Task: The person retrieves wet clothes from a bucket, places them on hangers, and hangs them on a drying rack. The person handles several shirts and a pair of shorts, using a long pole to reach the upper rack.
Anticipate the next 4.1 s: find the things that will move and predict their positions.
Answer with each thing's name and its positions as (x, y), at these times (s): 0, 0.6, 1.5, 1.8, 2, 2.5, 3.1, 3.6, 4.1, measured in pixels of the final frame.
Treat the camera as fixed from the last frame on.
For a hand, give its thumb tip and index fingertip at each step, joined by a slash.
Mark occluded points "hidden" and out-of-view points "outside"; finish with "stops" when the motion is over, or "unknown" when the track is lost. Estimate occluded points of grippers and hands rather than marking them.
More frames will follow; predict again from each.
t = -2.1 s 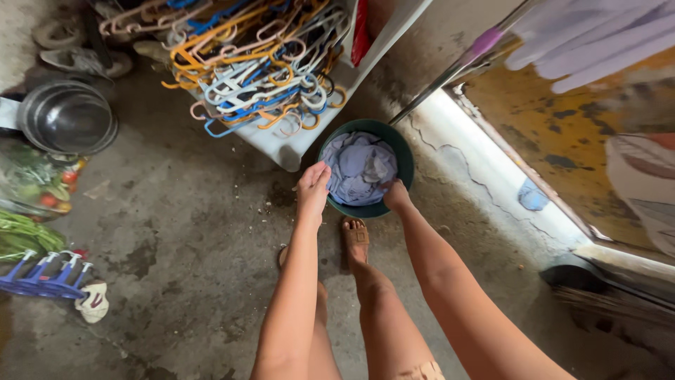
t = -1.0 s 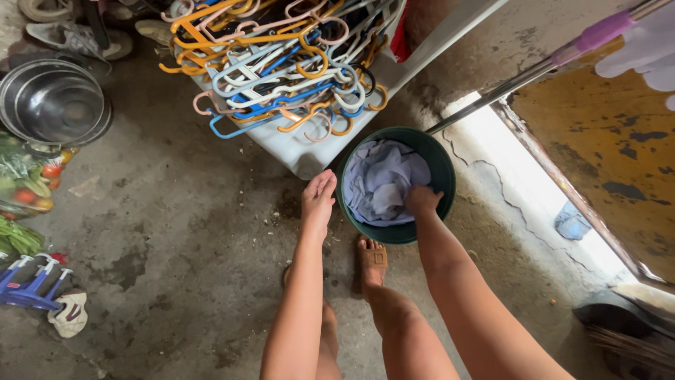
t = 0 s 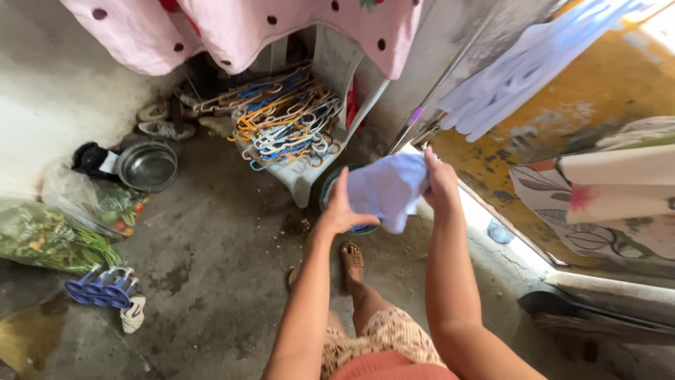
light blue collared shirt: (386, 188) (394, 157) (407, 165) (388, 146) (368, 134) (344, 129) (395, 138) (333, 185) (226, 188)
left hand: (374, 220)/(344, 170) (377, 111)/(374, 106) (372, 103)/(385, 110) (373, 99)/(382, 91) (357, 96)/(360, 92) (402, 99)/(386, 88) (359, 162)/(346, 150) (251, 177)/(236, 168) (160, 161)/(147, 147)
right hand: (428, 149)/(415, 157) (393, 162)/(394, 126) (452, 111)/(448, 112) (367, 147)/(361, 145) (375, 144)/(365, 146) (383, 106)/(388, 67) (439, 57)/(436, 52) (392, 133)/(397, 130) (304, 169)/(310, 165)

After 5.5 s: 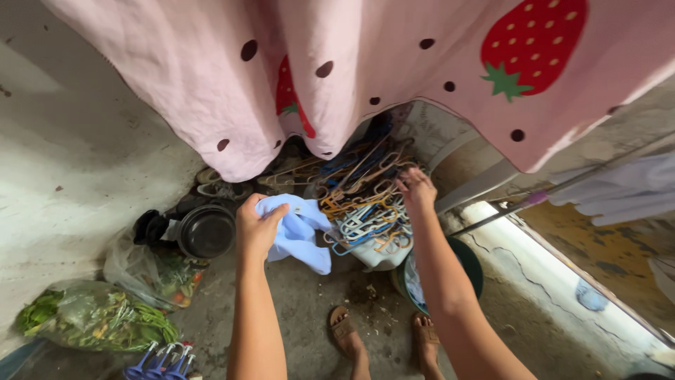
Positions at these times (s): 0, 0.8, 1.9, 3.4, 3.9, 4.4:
light blue collared shirt: (297, 230) (328, 241) (362, 227) (541, 234) (522, 204) (637, 236)
beige plastic hanger: hidden (390, 176) (447, 203) (562, 151) (548, 96) outside
left hand: (288, 206)/(278, 207) (329, 215)/(317, 214) (382, 194)/(388, 177) (499, 173)/(477, 168) (631, 212)/(546, 163) outside
right hand: (412, 170)/(412, 168) (414, 152)/(409, 154) (487, 127)/(459, 124) outside outside outside

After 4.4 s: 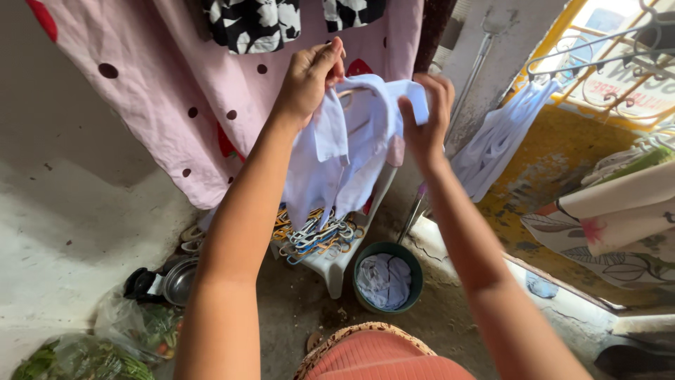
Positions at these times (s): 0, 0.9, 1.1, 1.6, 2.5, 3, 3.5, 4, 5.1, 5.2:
light blue collared shirt: (340, 148) (355, 162) (357, 162) (353, 156) (334, 207) (335, 214) (342, 222) (339, 229) (342, 220) (341, 220)
beige plastic hanger: (344, 95) (354, 108) (354, 106) (350, 102) (341, 134) (338, 147) (342, 156) (335, 163) stops
left hand: (337, 44)/(342, 74) (338, 55)/(361, 73) (337, 52)/(360, 68) (332, 51)/(354, 66) (352, 159)/(349, 152) (355, 155)/(347, 160) (361, 158)/(354, 167) (351, 167)/(348, 169) stops
right hand: (401, 104)/(415, 96) (373, 169)/(377, 160) (367, 172)/(373, 159) (368, 165)/(377, 147) (364, 165)/(365, 155) (365, 165)/(379, 146) (369, 171)/(381, 153) (360, 175)/(377, 144) (354, 179)/(357, 171) (355, 179)/(357, 171)

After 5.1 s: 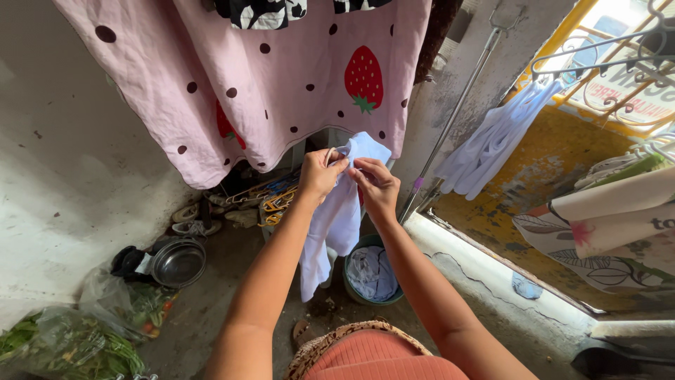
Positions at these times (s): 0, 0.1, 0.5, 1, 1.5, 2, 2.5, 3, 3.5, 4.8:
light blue collared shirt: (335, 211) (335, 211) (339, 211) (338, 212) (336, 222) (334, 216) (345, 221) (332, 206) (330, 202) (332, 229)
beige plastic hanger: (332, 157) (332, 157) (327, 157) (322, 154) (324, 154) (323, 155) (322, 150) (334, 143) (329, 146) (329, 151)
left hand: (347, 160)/(348, 160) (348, 160)/(348, 159) (345, 153)/(343, 158) (341, 153)/(337, 154) (340, 160)/(336, 157) (345, 156)/(337, 155) (338, 154)/(329, 151) (347, 154)/(339, 128) (344, 155)/(332, 125) (333, 133)/(336, 128)
right hand: (351, 171)/(355, 162) (352, 171)/(354, 163) (348, 167)/(350, 160) (349, 166)/(352, 157) (345, 169)/(350, 156) (345, 161)/(363, 145) (343, 165)/(356, 151) (353, 154)/(367, 145) (352, 151)/(364, 144) (353, 175)/(363, 169)

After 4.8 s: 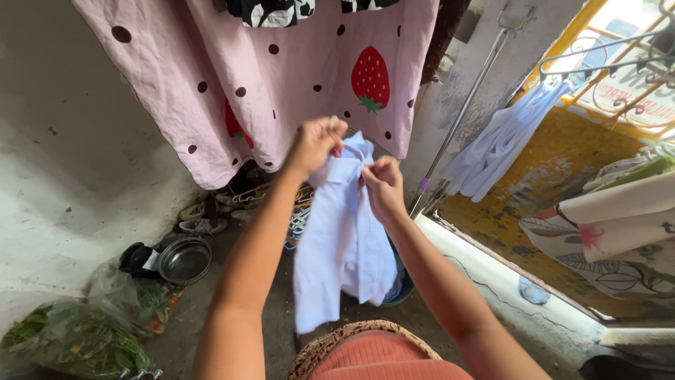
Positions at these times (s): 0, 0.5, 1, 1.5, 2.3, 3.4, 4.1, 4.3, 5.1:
light blue collared shirt: (340, 227) (323, 161) (341, 162) (340, 155) (384, 148) (371, 94) (358, 93) (354, 91) (314, 21)
beige plastic hanger: (339, 150) (339, 127) (345, 90) (355, 87) (395, 82) (374, 14) (353, 6) (350, 5) hidden
metal pole with purple fittings: (437, 161) (437, 161) (437, 161) (437, 161) (437, 161) (441, 165) (441, 184) (443, 183) (460, 128)
left hand: (343, 132)/(346, 127) (349, 98)/(349, 110) (281, 114)/(280, 105) (280, 105)/(280, 97) (325, 111)/(320, 107) (317, 75)/(310, 71) (290, 69)/(284, 65) (289, 73)/(284, 70) (385, 92)/(381, 93)
right hand: (362, 175)/(372, 168) (364, 144)/(375, 107) (392, 101)/(391, 97) (406, 109)/(416, 106) (473, 114)/(489, 107) (390, 133)/(387, 132) (378, 129)/(373, 127) (377, 124)/(372, 122) (383, 42)/(394, 14)

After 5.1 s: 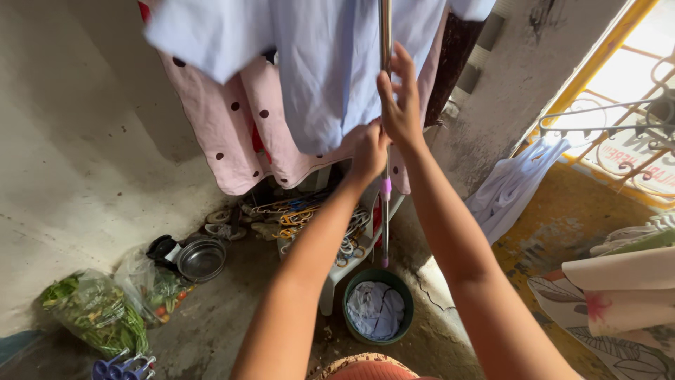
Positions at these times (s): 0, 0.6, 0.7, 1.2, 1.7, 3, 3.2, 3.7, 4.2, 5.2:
metal pole with purple fittings: (386, 153) (396, 43) (399, 50) (409, 73) hidden (465, 163) (503, 181) (530, 246) (533, 250) (534, 276)
left hand: (388, 127)/(386, 128) outside outside outside (339, 5)/(359, 7) (407, 101)/(408, 97) (465, 122)/(458, 120) (528, 179)/(524, 193) (540, 201)/(526, 204) (362, 300)/(368, 301)
right hand: (381, 82)/(394, 60) (386, 132)/(391, 137) (393, 106)/(393, 108) outside unknown

